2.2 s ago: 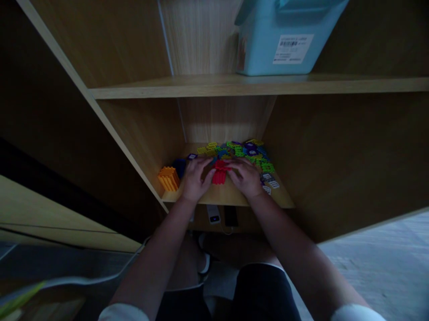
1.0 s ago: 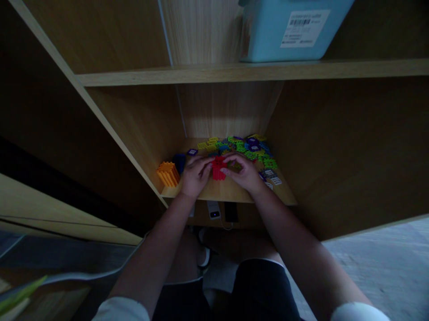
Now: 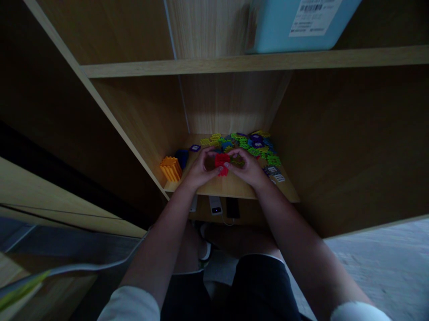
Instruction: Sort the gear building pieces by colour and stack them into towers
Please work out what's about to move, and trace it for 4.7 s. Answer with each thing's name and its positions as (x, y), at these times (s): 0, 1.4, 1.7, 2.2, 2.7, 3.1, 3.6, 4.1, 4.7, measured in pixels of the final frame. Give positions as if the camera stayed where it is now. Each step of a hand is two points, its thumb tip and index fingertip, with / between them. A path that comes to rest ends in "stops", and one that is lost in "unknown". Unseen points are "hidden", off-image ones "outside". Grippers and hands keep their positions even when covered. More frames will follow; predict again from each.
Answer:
left hand: (223, 169)/(215, 149) (221, 167)/(215, 149) (222, 169)/(215, 149) (222, 169)/(215, 149) (221, 169)/(215, 150) (220, 166)/(215, 150) (219, 165)/(214, 150) (220, 166)/(214, 150) (211, 160)/(210, 148)
right hand: (225, 164)/(228, 157) (234, 155)/(230, 153) (226, 166)/(228, 153) (225, 167)/(228, 153) (225, 167)/(227, 153) (226, 166)/(227, 153) (229, 164)/(230, 153) (229, 164)/(229, 153) (221, 179)/(224, 153)

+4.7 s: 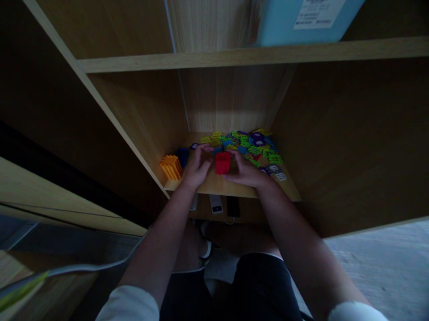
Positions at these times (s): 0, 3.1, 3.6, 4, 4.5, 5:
red gear piece stack: (223, 162) (193, 142) (190, 143) (188, 143) stops
left hand: (211, 159)/(210, 147) (198, 238)/(198, 236) stops
right hand: (222, 178)/(224, 152) (193, 151)/(197, 137) (195, 153)/(196, 137) (195, 152)/(193, 137) (193, 151)/(191, 138) (197, 146)/(194, 138)

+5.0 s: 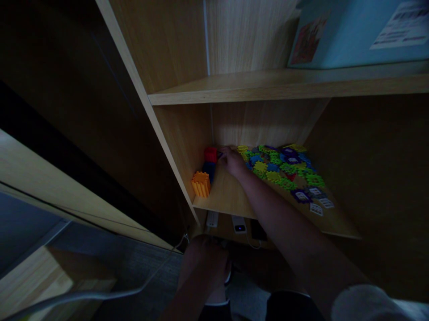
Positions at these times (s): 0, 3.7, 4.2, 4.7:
purple gear piece with white centre: hidden (220, 155) (225, 162) (236, 180)
right hand: (223, 159)/(220, 151) (224, 158)/(217, 153) (230, 169)/(222, 166) (245, 186)/(242, 180)

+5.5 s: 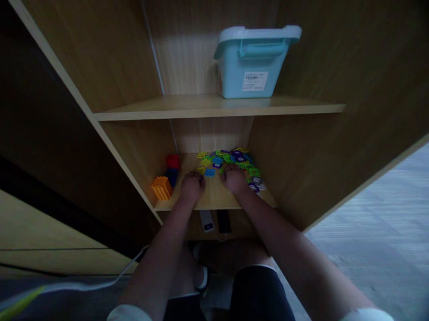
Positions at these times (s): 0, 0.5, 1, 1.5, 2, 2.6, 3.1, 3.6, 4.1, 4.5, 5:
purple gear piece with white centre: (200, 178) (202, 176) (202, 175) (202, 174) (205, 176) (213, 184) stops
purple gear piece with white centre: (253, 187) (253, 187) (253, 187) (249, 186) (245, 185) (239, 187) (222, 184) (214, 182) stops
left hand: (203, 179)/(203, 178) (207, 179)/(206, 174) (206, 179)/(203, 177) (205, 179)/(203, 172) (207, 178)/(210, 176) (218, 190)/(217, 184) (210, 183)/(215, 182) (204, 179)/(210, 179) stops
right hand: (224, 174)/(225, 169) (221, 176)/(219, 168) (222, 175)/(221, 169) (248, 186)/(255, 180) (243, 188)/(244, 187) (238, 190)/(240, 185) (220, 189)/(222, 187) (212, 187)/(214, 183) stops

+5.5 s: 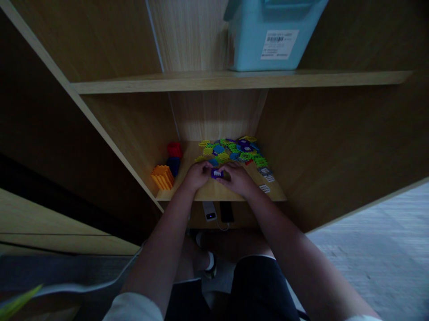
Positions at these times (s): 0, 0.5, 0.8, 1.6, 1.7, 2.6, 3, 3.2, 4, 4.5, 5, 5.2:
purple gear piece with white grid: (247, 147) (247, 147) hidden hidden hidden (243, 155) (243, 155) (235, 154) (214, 168) (215, 169) stops
left hand: (208, 170)/(214, 170) (209, 168)/(213, 169) (209, 168)/(213, 168) (209, 168)/(214, 168) (209, 168)/(213, 168) (209, 168)/(213, 168) (209, 168)/(213, 169) (209, 168)/(213, 167) (211, 159)/(212, 161) (212, 166)/(211, 160) stops
right hand: (217, 178)/(218, 174) (229, 163)/(229, 162) (236, 155)/(241, 152) (244, 155)/(247, 150) (245, 156)/(247, 153) (245, 158)/(247, 154) (244, 156)/(246, 155) (235, 156)/(238, 154) (216, 177)/(217, 173) (218, 176)/(220, 171) stops

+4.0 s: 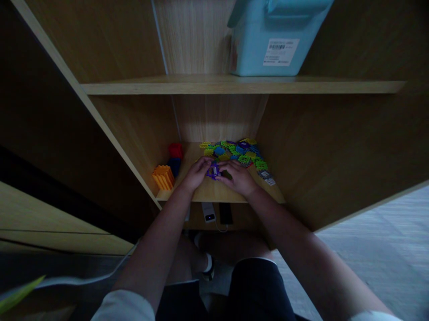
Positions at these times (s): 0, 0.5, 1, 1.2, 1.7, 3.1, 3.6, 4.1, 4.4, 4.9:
right hand: (216, 178)/(217, 174) (218, 177)/(220, 172) (220, 177)/(222, 172) (220, 177)/(221, 173) (221, 178)/(222, 172) (226, 172)/(223, 171) (231, 171)/(226, 169) (239, 158)/(237, 155) (241, 154)/(239, 150) (241, 146)/(241, 143)

